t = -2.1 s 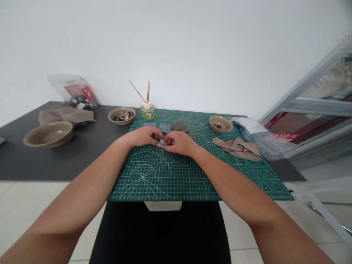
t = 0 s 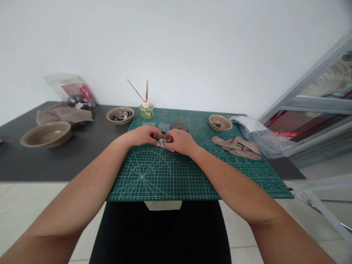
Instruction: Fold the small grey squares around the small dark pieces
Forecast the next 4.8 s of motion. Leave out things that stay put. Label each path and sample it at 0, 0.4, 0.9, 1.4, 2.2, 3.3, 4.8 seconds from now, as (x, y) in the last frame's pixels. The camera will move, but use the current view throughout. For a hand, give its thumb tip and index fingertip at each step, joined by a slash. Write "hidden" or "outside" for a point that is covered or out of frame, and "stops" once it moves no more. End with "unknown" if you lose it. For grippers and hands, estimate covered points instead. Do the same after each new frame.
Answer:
left hand: (161, 146)/(162, 140) (161, 146)/(161, 141) (161, 145)/(162, 140) (161, 145)/(162, 140) (161, 146)/(161, 140) (156, 127)/(151, 128) (157, 130)/(160, 126)
right hand: (163, 143)/(166, 141) (162, 144)/(163, 141) (161, 143)/(164, 142) (163, 143)/(165, 141) (163, 146)/(164, 143) (163, 152)/(164, 141) (168, 139)/(166, 132)

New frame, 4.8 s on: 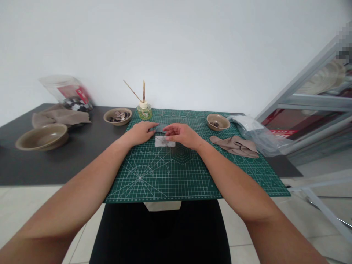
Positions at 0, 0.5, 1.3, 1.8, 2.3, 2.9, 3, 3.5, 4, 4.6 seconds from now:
small translucent grey square with dark piece: (165, 142) (190, 115) (187, 118) hidden hidden hidden hidden hidden hidden hidden
right hand: (166, 139)/(164, 132) (194, 112)/(195, 113) (198, 113)/(194, 109) (187, 122)/(181, 122) (183, 124)/(182, 126) (172, 130)/(174, 125) (170, 133)/(174, 124) (179, 126)/(177, 123) (193, 123)/(187, 115) (186, 129)/(187, 128)

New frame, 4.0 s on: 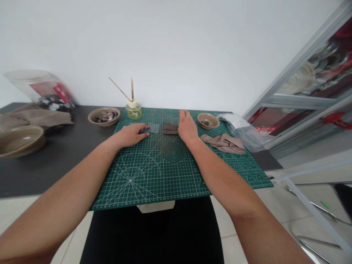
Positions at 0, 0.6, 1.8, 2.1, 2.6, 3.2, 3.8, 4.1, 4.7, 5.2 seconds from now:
small dark brown piece: (171, 129) (170, 129) (166, 127) (162, 128) (165, 122) (155, 130) stops
small translucent grey square: hidden hidden (158, 130) (157, 131) (164, 125) hidden hidden hidden hidden hidden
right hand: (184, 122)/(178, 114) (177, 129)/(179, 128) (161, 128)/(161, 131) (154, 133)/(157, 133) (161, 125)/(161, 122) (157, 130)/(149, 125) (155, 132)/(146, 123) (158, 131)/(149, 122) stops

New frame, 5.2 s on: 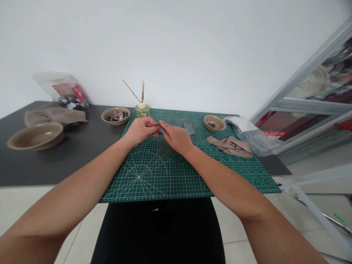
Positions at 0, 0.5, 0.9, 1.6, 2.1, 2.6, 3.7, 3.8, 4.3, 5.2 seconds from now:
small dark brown piece: (161, 128) (161, 127) (160, 128) (161, 128) (159, 129) hidden hidden hidden (171, 129) (169, 130)
left hand: (162, 130)/(157, 128) (161, 128)/(155, 127) (160, 130)/(155, 129) (160, 129)/(155, 127) (159, 130)/(155, 129) (159, 130)/(155, 127) (159, 125)/(155, 121) (160, 126)/(157, 121) (162, 127)/(158, 122) (163, 134)/(158, 129)
right hand: (164, 131)/(158, 122) (165, 132)/(158, 121) (163, 133)/(156, 121) (164, 133)/(156, 122) (163, 133)/(155, 122) (163, 133)/(156, 121) (165, 129)/(158, 122) (166, 128)/(159, 122) (164, 129)/(160, 125) (161, 132)/(160, 129)

